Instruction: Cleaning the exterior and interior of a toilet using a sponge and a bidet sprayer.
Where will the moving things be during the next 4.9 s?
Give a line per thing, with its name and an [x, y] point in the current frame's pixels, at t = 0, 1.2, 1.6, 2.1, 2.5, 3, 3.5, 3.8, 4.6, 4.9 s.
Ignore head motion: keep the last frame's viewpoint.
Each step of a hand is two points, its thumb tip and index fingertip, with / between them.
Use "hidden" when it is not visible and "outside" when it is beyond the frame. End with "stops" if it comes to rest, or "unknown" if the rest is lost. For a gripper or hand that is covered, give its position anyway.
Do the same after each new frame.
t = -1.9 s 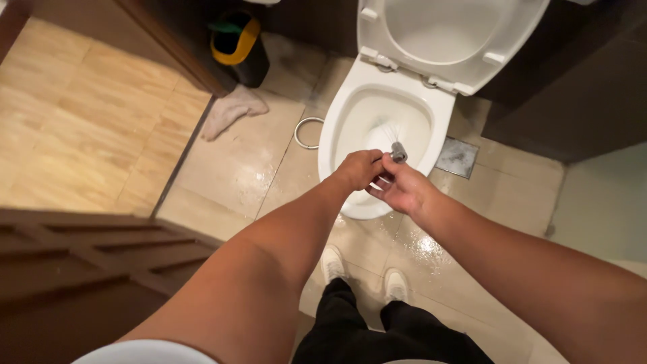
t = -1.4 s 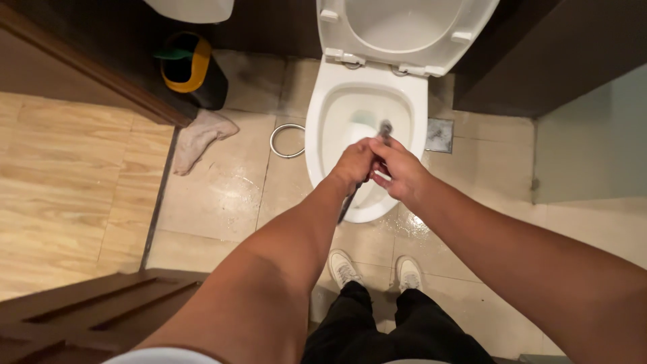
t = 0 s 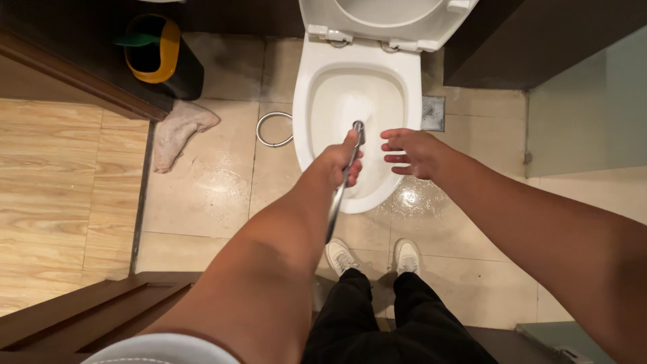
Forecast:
chrome bidet sprayer: [357, 140] [378, 131] [428, 124] [467, 113] [479, 126] [474, 171] [478, 188] [454, 182] [401, 190] [400, 186]
left hand: [354, 126]/[362, 153] [369, 145]/[370, 139] [420, 136]/[422, 132] [452, 118]/[454, 115] [471, 131]/[467, 136] [469, 168]/[465, 180] [468, 195]/[462, 207] [450, 196]/[435, 204] [397, 215]/[392, 219] [399, 212]/[392, 216]
right hand: [387, 142]/[379, 135] [367, 142]/[364, 138] [405, 136]/[407, 130] [442, 123]/[439, 118] [460, 137]/[450, 136] [457, 169]/[452, 170] [473, 178]/[450, 192] [438, 177]/[433, 192] [388, 197]/[384, 206] [388, 194]/[387, 206]

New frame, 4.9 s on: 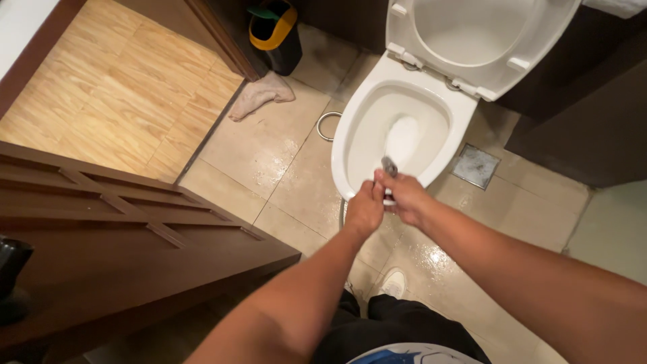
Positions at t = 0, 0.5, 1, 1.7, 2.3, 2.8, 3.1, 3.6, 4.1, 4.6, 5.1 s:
chrome bidet sprayer: [389, 170] [380, 157] [384, 172] [489, 197] [604, 140] outside outside [636, 147] [570, 192] [571, 201] [523, 227]
left hand: [379, 185]/[375, 191] [373, 168]/[374, 178] [373, 179]/[371, 176] [490, 201]/[477, 192] [598, 157]/[576, 147] outside/[636, 91] outside/[646, 90] [635, 158]/[610, 155] [576, 204]/[555, 199] [575, 216]/[556, 208] [516, 242]/[503, 242]
right hand: [377, 172]/[375, 183] [375, 162]/[367, 167] [380, 176]/[372, 178] [495, 196]/[477, 193] [615, 145]/[590, 138] outside outside [640, 147]/[622, 146] [562, 196]/[554, 197] [564, 203]/[556, 203] [521, 232]/[510, 234]

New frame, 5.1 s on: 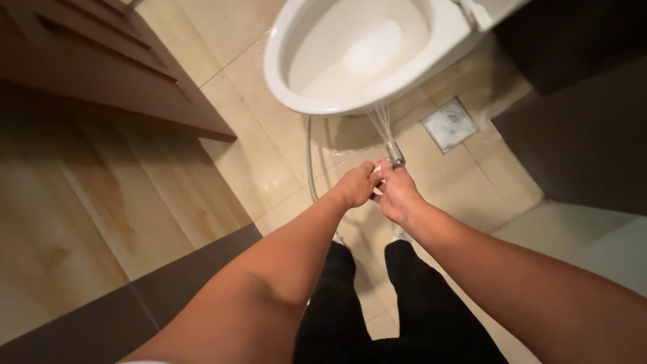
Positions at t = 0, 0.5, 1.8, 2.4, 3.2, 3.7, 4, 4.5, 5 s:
chrome bidet sprayer: [393, 161] [291, 113] outside outside outside outside outside outside outside
left hand: [380, 172]/[374, 172] [283, 123]/[295, 136] outside outside outside outside outside outside outside
right hand: [386, 161]/[377, 160] [284, 114]/[280, 127] outside outside outside outside outside outside outside

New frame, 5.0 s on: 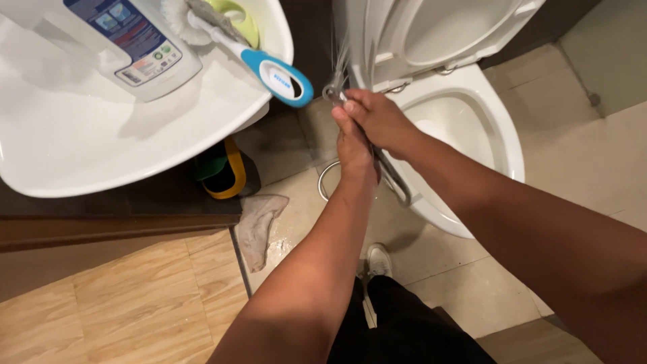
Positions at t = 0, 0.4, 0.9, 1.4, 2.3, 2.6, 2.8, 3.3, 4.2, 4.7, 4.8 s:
chrome bidet sprayer: [338, 95] [331, 83] [325, 172] [345, 205] [419, 275] [453, 260] [458, 259] [464, 234] [441, 190] [456, 185] [441, 189]
left hand: [333, 106]/[362, 93] [326, 98]/[356, 92] [321, 179]/[343, 192] [340, 212]/[359, 229] [407, 274]/[405, 288] [440, 264]/[431, 274] [444, 258]/[434, 275] [450, 232]/[440, 258] [433, 200]/[433, 209] [443, 196]/[441, 203] [434, 198]/[432, 205]
right hand: [348, 102]/[343, 94] [343, 93]/[340, 85] [328, 179]/[323, 183] [346, 212]/[342, 214] [411, 282]/[405, 270] [447, 272]/[439, 260] [450, 266]/[441, 256] [453, 239]/[444, 232] [447, 207]/[438, 196] [454, 202]/[443, 192] [447, 203]/[435, 195]

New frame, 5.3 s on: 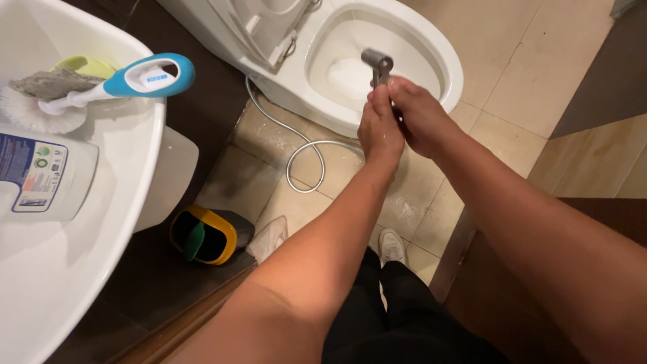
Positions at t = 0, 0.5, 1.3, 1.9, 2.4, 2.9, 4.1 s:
chrome bidet sprayer: [380, 71] [424, 101] [403, 110] [414, 131] [336, 118] [370, 69] [377, 31]
left hand: [378, 86]/[386, 99] [413, 109]/[423, 127] [397, 120]/[409, 147] [408, 139]/[414, 166] [334, 131]/[356, 134] [365, 87]/[378, 102] [353, 38]/[370, 72]
right hand: [395, 81]/[380, 87] [426, 114]/[411, 114] [408, 120]/[394, 120] [416, 140]/[403, 143] [343, 126]/[333, 136] [380, 79]/[361, 87] [375, 35]/[355, 68]

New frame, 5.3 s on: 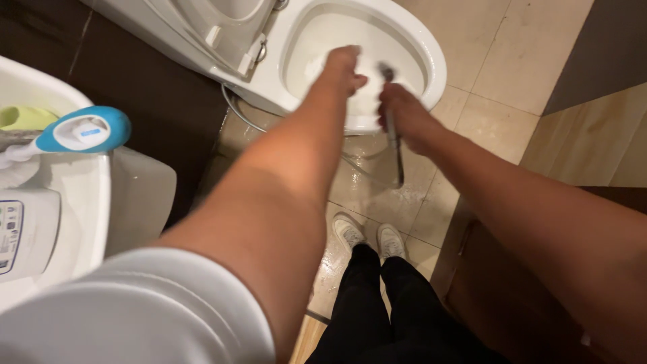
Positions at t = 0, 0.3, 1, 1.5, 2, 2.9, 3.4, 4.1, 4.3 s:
chrome bidet sprayer: [388, 79] [441, 69] [456, 82] [438, 117] [272, 109] [241, 35] outside outside outside
white toilet seat: [227, 28] [227, 28] [227, 28] [227, 28] [227, 28] [227, 28] outside outside [348, 5]
left hand: [358, 50]/[356, 60] [437, 85]/[430, 81] [451, 102]/[448, 79] [442, 127]/[434, 112] [277, 127]/[268, 111] [246, 49]/[244, 40] outside outside outside
right hand: [377, 92]/[371, 104] [436, 72]/[422, 83] [462, 87]/[440, 88] [442, 121]/[427, 118] [281, 107]/[261, 97] outside outside outside [383, 37]/[388, 35]

